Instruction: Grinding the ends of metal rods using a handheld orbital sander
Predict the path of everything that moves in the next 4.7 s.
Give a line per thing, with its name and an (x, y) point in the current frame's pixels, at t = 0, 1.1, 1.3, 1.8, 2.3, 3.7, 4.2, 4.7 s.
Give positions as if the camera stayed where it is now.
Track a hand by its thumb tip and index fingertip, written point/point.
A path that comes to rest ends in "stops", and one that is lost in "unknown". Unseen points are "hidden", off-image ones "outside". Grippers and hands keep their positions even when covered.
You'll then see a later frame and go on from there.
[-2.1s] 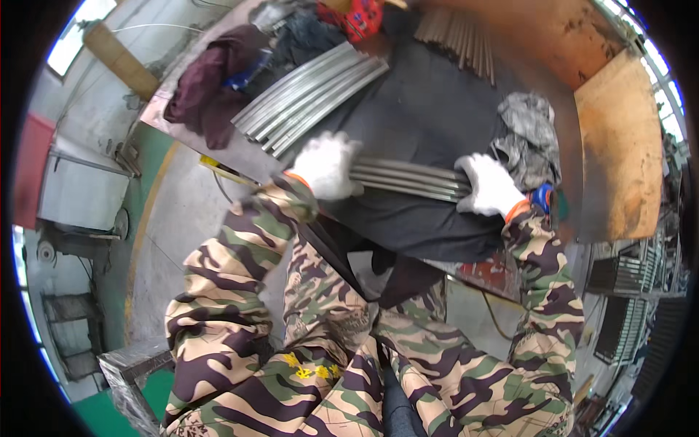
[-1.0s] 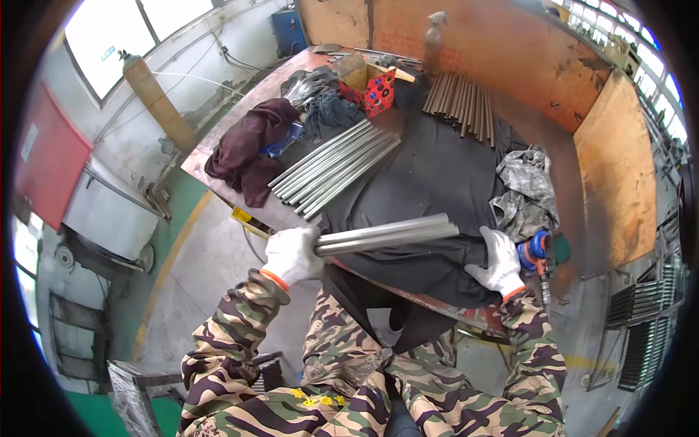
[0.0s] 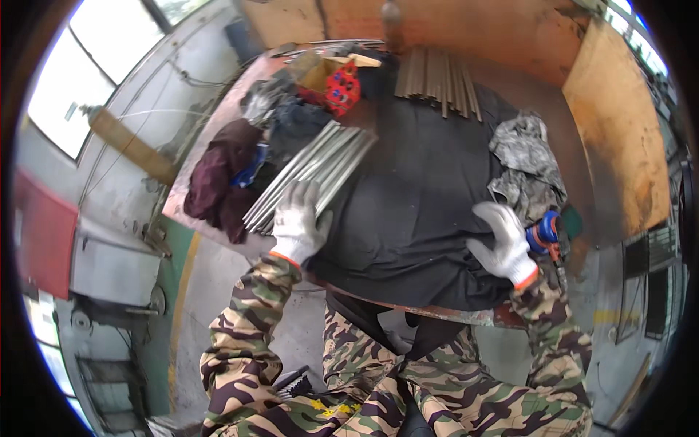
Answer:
bundle of dull brownish metal rods: hidden (462, 81) (465, 82) (466, 82) (463, 76) (460, 127) (426, 149) (366, 166)
black work cloth: (421, 202) (421, 202) (421, 202) (421, 202) (421, 202) (421, 202) (421, 202) (437, 193)
left hand: (325, 214)/(314, 182) (370, 233)/(363, 195) stops
right hand: (471, 244)/(479, 209) (457, 92)/(467, 99) (461, 100)/(469, 103) (462, 105)/(464, 106) (458, 99)/(468, 101) (460, 170)/(461, 177) (426, 208)/(438, 169) (480, 238)/(498, 205)

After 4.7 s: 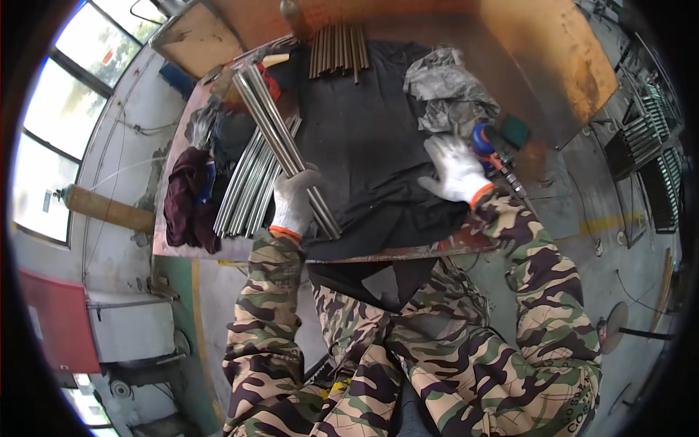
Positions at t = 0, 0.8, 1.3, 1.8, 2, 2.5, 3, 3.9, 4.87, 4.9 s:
bundle of dull brownish metal rods: (284, 151) (296, 205) (291, 206) (293, 207) (295, 205) (298, 207) (294, 197) (358, 194) stops
blue pneumatic orbital sander: (488, 142) (481, 147) (519, 131) stops
black work cloth: (366, 153) (377, 169) (377, 169) (375, 174) (371, 173) (375, 170) (381, 174) (373, 156) stops
left hand: (313, 177)/(315, 173) (304, 233)/(307, 234) (301, 231)/(302, 234) (304, 230)/(305, 228) (305, 230)/(306, 230) (309, 234)/(309, 234) (301, 236)/(298, 230) (328, 219)/(304, 183) (337, 221)/(307, 182) (337, 221)/(307, 181)
right hand: (422, 179)/(427, 144) (478, 145)/(485, 110) (513, 124)/(518, 104) (499, 222)/(500, 181) (471, 198)/(468, 165) (463, 203)/(459, 152) (489, 222)/(488, 177) (412, 194)/(406, 158) (417, 191)/(411, 150) (420, 183)/(415, 146)

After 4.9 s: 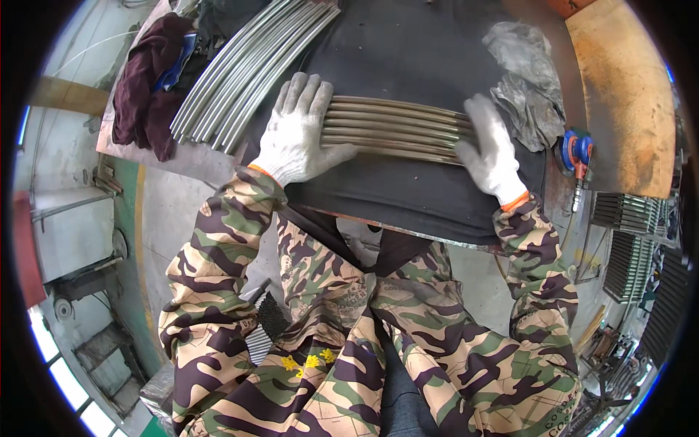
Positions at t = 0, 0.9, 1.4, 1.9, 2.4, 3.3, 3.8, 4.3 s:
blue pneumatic orbital sander: (577, 151) (577, 151) (578, 145) (594, 175) (487, 149) (465, 112) (463, 144) (469, 121)
crumpled light grey rag: (525, 84) (524, 65) (538, 65) stops
round grey-red sanding disc: hidden hidden hidden (575, 165) (461, 135) (458, 107) (455, 142) (459, 114)
left hand: (345, 148)/(325, 86) (330, 153)/(319, 88) (331, 144)/(316, 81) (353, 134)/(340, 82) (384, 122)/(365, 81) (396, 110)/(376, 68) (399, 108)/(383, 75) (410, 117)/(399, 75)
right hand: (459, 145)/(473, 103) (526, 98)/(531, 82) (562, 141)/(571, 125) (590, 162)/(600, 159) (487, 125)/(496, 114) (479, 90)/(485, 84) (477, 119)/(480, 109) (482, 102)/(486, 93)

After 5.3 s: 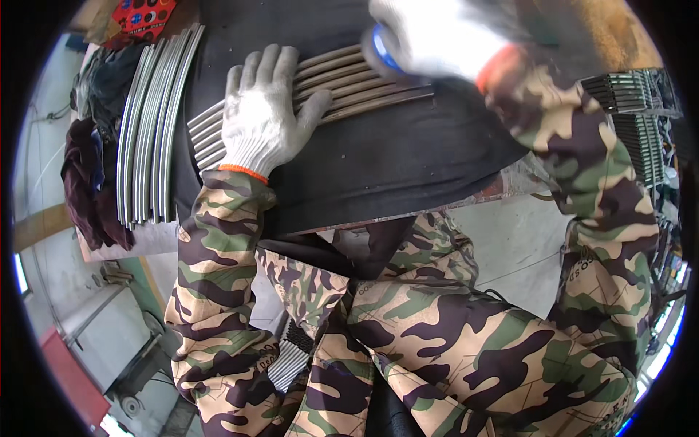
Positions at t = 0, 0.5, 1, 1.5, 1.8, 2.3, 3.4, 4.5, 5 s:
bundle of dull brownish metal rods: (308, 93) (301, 90) (299, 93) (291, 100) (295, 109) (272, 114) stops
blue pneumatic orbital sander: (391, 48) (388, 81) (373, 51) (364, 68) (421, 41) (431, 75) (517, 139) (474, 146) (479, 142)
round grey-red sanding disc: (374, 55) (367, 86) (355, 62) (347, 76) (397, 54) (414, 72) (208, 68) hidden hidden
left hand: (314, 86)/(286, 52) (308, 73)/(278, 51) (313, 76)/(281, 47) (307, 86)/(276, 63) (331, 111)/(298, 67) (399, 97)/(354, 78) (217, 57)/(219, 48) (153, 46)/(153, 43) (149, 45)/(149, 44)
right hand: (386, 34)/(397, 26) (379, 55)/(393, 45) (360, 36)/(376, 26) (347, 52)/(346, 35) (414, 24)/(413, 11) (445, 33)/(418, 29) (532, 143)/(527, 127) (497, 120)/(480, 108) (485, 128)/(482, 104)

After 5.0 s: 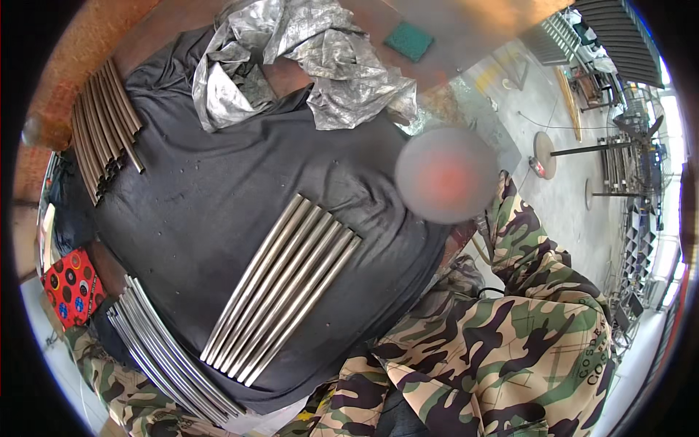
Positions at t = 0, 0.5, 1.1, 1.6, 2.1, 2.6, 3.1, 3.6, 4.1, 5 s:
blue pneumatic orbital sander: (448, 177) (469, 171) (451, 157) (430, 162) (423, 165) (411, 157) (420, 165) (393, 130) (404, 120) (414, 150)
round grey-red sanding disc: hidden hidden hidden hidden (218, 274) (392, 168) (408, 169) (404, 139) (418, 130) (410, 150)
left hand: (75, 253)/(74, 251) (68, 272)/(67, 270) (82, 263)/(83, 263) (55, 311)/(52, 308) (262, 276)/(228, 232) (432, 201)/(349, 146) (434, 198)/(350, 149) (419, 179)/(378, 156) (438, 200)/(393, 153) (328, 279)/(280, 269)
right hand: (448, 162)/(428, 133) (437, 154)/(430, 127) (399, 139)/(397, 116) (419, 154)/(411, 128) (439, 175)/(417, 128) (419, 122)/(381, 125) (439, 121)/(410, 134) (397, 116)/(370, 116) (401, 114)/(375, 115) (430, 121)/(401, 115)

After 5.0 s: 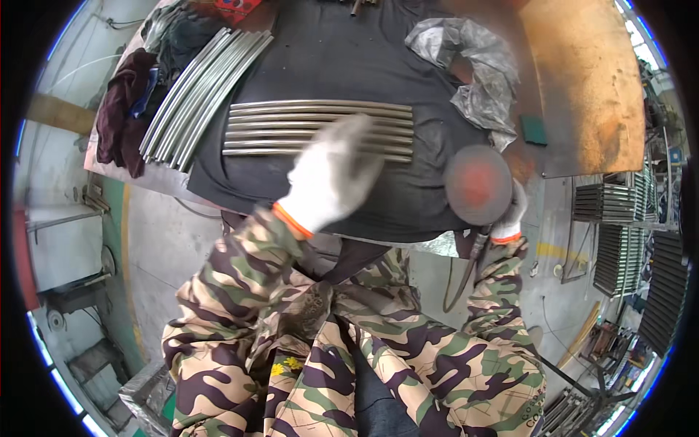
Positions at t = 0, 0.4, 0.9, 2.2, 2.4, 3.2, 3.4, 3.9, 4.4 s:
bundle of dull brownish metal rods: (319, 129) (319, 124) (311, 124) (312, 129) (314, 128) (312, 134) (303, 137) (313, 127) (320, 124)
blue pneumatic orbital sander: (481, 187) (451, 151) (379, 123) (378, 137) (385, 110) (381, 133) (373, 112) (388, 133) (399, 113)
round grey-red sanding disc: (478, 185) (424, 153) (364, 127) (362, 141) (371, 113) (366, 138) (359, 116) (373, 137) (384, 117)
left hand: (373, 162)/(366, 117) (344, 146)/(331, 95) (343, 120)/(331, 88) (338, 128)/(326, 93) (340, 127)/(327, 91) (342, 131)/(330, 94) (329, 131)/(316, 97) (343, 119)/(332, 88) (346, 106)/(336, 78)
right hand: (507, 178)/(493, 161) (455, 141)/(462, 117) (380, 110)/(388, 95) (379, 119)/(383, 109) (387, 85)/(393, 79) (386, 119)/(389, 108) (372, 96)/(378, 87) (389, 117)/(394, 107) (400, 97)/(406, 85)

